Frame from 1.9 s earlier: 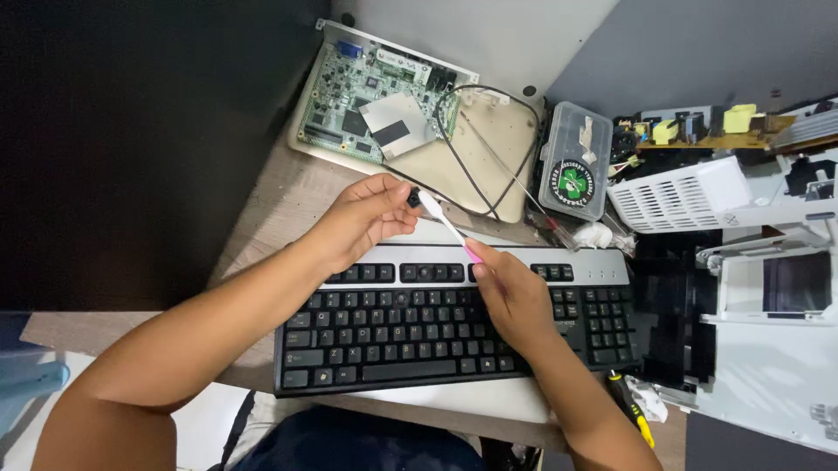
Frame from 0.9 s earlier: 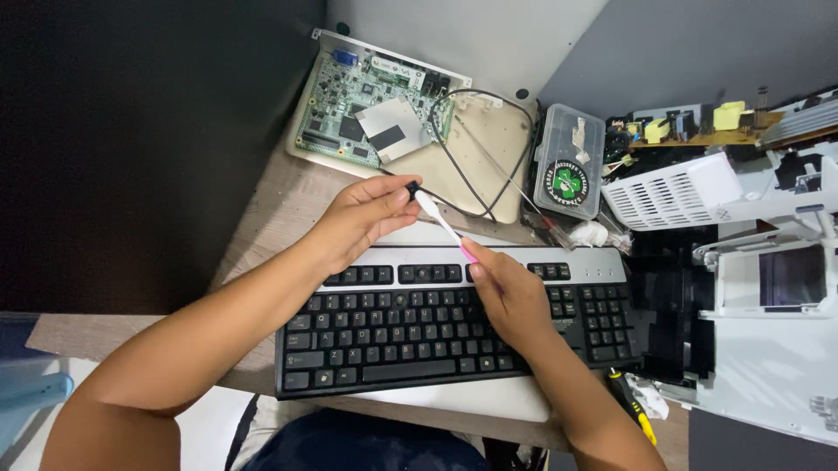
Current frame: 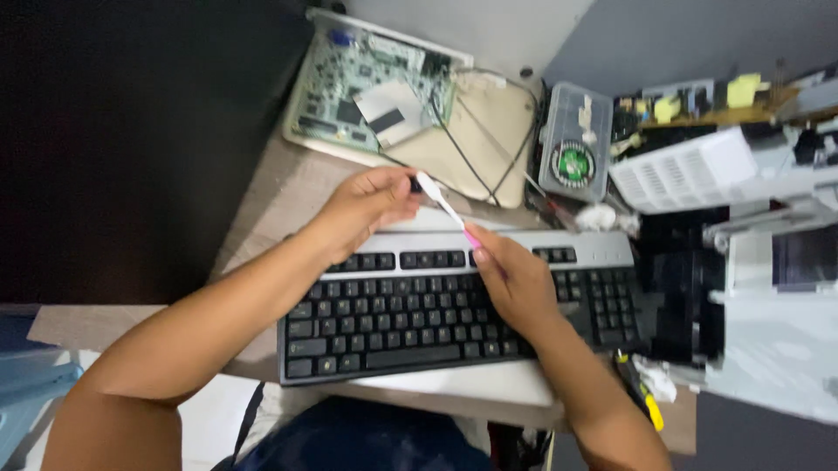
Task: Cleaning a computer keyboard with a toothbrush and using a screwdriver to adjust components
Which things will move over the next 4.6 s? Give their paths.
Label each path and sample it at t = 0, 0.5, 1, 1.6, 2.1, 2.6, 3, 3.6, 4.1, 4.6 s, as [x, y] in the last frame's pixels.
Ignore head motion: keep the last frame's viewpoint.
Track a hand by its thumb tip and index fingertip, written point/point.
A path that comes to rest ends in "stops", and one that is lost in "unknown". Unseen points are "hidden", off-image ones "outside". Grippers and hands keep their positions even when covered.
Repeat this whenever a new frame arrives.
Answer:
black keycap: [415, 184] [416, 179] [414, 174] [417, 174] [407, 163] [415, 171] [416, 170] [414, 174] stops
left hand: [408, 181]/[418, 174] [411, 184]/[420, 165] [407, 179]/[417, 163] [407, 181]/[417, 166] [395, 161]/[410, 151] [405, 172]/[417, 157] [404, 175]/[414, 157] [401, 174]/[412, 165] stops

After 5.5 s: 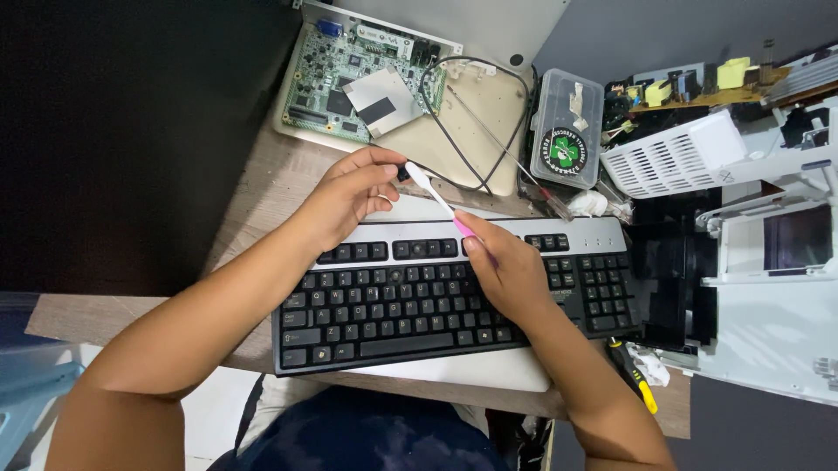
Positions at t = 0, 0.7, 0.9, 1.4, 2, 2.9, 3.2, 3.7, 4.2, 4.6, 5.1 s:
black keycap: [402, 171] [401, 179] [404, 177] [405, 179] [404, 176] [408, 179] [405, 176] [408, 180] [420, 189] [401, 173] [404, 178]
left hand: [392, 172]/[403, 160] [393, 175]/[406, 165] [394, 177]/[404, 165] [394, 175]/[407, 169] [393, 172]/[404, 167] [396, 176]/[407, 169] [395, 175]/[406, 166] [398, 176]/[409, 173] [413, 194]/[421, 176] [400, 189]/[406, 160] [400, 192]/[410, 165]

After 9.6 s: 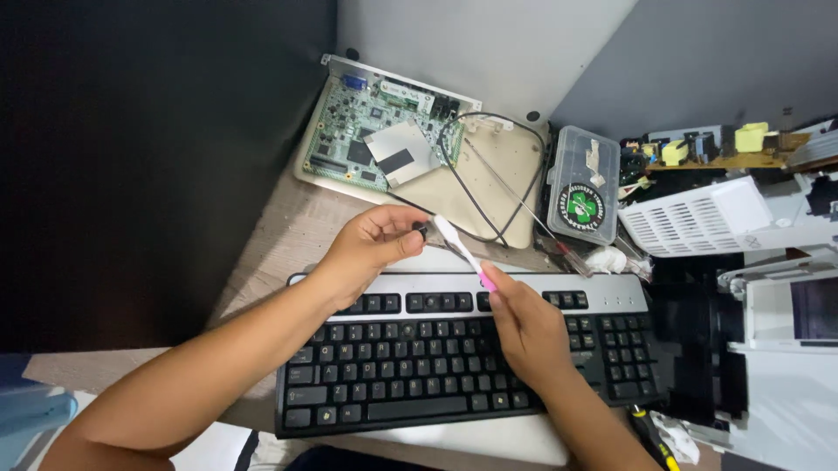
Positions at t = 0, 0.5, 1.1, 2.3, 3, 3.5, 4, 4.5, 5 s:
pink and white toothbrush: [486, 279] [483, 277] [475, 281] [485, 282] [481, 278] [499, 333] [476, 344] [468, 333] [516, 233]
left hand: [418, 236]/[421, 217] [420, 238]/[428, 220] [417, 237]/[429, 217] [415, 237]/[425, 195] [423, 241]/[421, 190] [415, 232]/[419, 202] [417, 234]/[423, 205] [417, 234]/[426, 210] [418, 230]/[424, 202]
right hand: [493, 293]/[480, 260] [496, 299]/[487, 266] [488, 299]/[477, 268] [495, 301]/[485, 270] [489, 295]/[476, 266] [529, 374]/[496, 326] [509, 401]/[475, 340] [487, 379]/[470, 327] [523, 254]/[520, 228]

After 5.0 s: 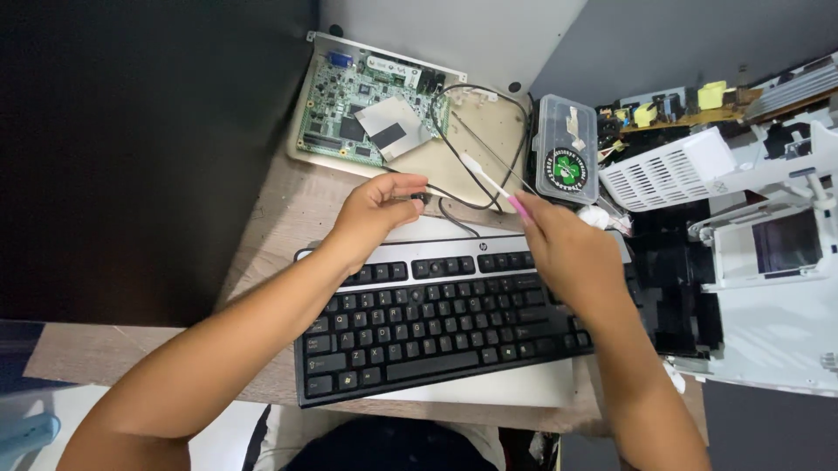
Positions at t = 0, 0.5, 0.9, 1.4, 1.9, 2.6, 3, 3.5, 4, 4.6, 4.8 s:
pink and white toothbrush: [515, 203] [496, 192] [493, 192] [495, 190] [507, 196] stops
black keycap: [420, 198] [423, 206] [427, 206] [430, 210] [431, 217] [443, 258] [434, 266] hidden hidden hidden [434, 268]
left hand: [419, 207]/[422, 180] [418, 199]/[426, 192] [425, 202]/[430, 193] [428, 207]/[432, 196] [435, 227]/[436, 197] [448, 272]/[455, 221] [435, 219]/[438, 204] [434, 223]/[439, 210] stops
right hand: [523, 221]/[517, 198] [515, 220]/[508, 194] [511, 217]/[505, 194] [517, 213]/[513, 193] [522, 213]/[529, 193] [455, 260]/[445, 247] [442, 271]/[434, 262] [446, 272]/[442, 269] [449, 284]/[438, 269] [551, 222]/[543, 216] [565, 214]/[557, 210]

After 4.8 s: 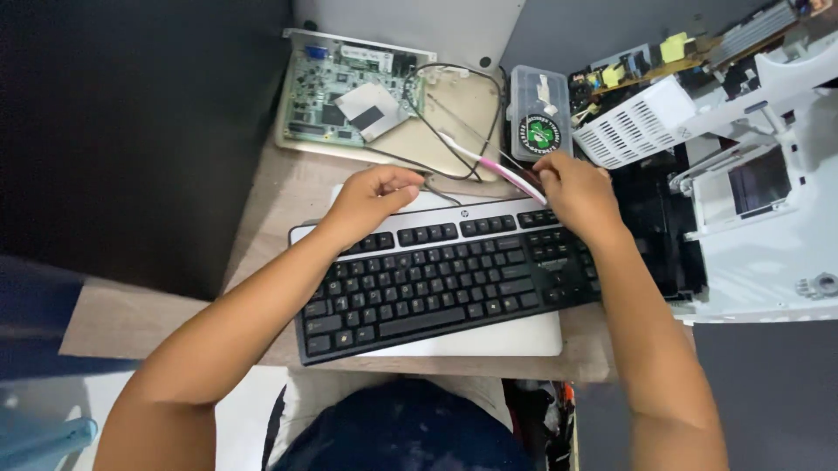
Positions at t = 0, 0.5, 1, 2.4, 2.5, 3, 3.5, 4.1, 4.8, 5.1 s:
pink and white toothbrush: [491, 165] [491, 165] [491, 165] [491, 165] [491, 165] [491, 165] [491, 165] [491, 165] [518, 179] [478, 231]
black keycap: [406, 237] [406, 237] [406, 237] [406, 237] [406, 237] [409, 233] [392, 200] [397, 213] [394, 205] [391, 200]
long screwdriver with red handle: [487, 145] [517, 143] [539, 244] [510, 278] [500, 287] [487, 287] [527, 148] [494, 144] stops
left hand: [413, 192]/[416, 179] [406, 252]/[411, 224] [404, 240]/[408, 224] [403, 241]/[416, 223] [408, 247]/[422, 226] [407, 237]/[421, 221] [396, 211]/[402, 188] [403, 218]/[405, 202] [397, 212]/[401, 194] [393, 205]/[398, 189]
right hand: [543, 174]/[536, 171] [570, 147]/[575, 134] [655, 252]/[647, 247] [587, 306]/[582, 300] [568, 323]/[564, 317] [558, 329]/[552, 321] [601, 171]/[589, 159] [538, 176]/[537, 172] [579, 179]/[574, 176] [545, 206]/[540, 206]

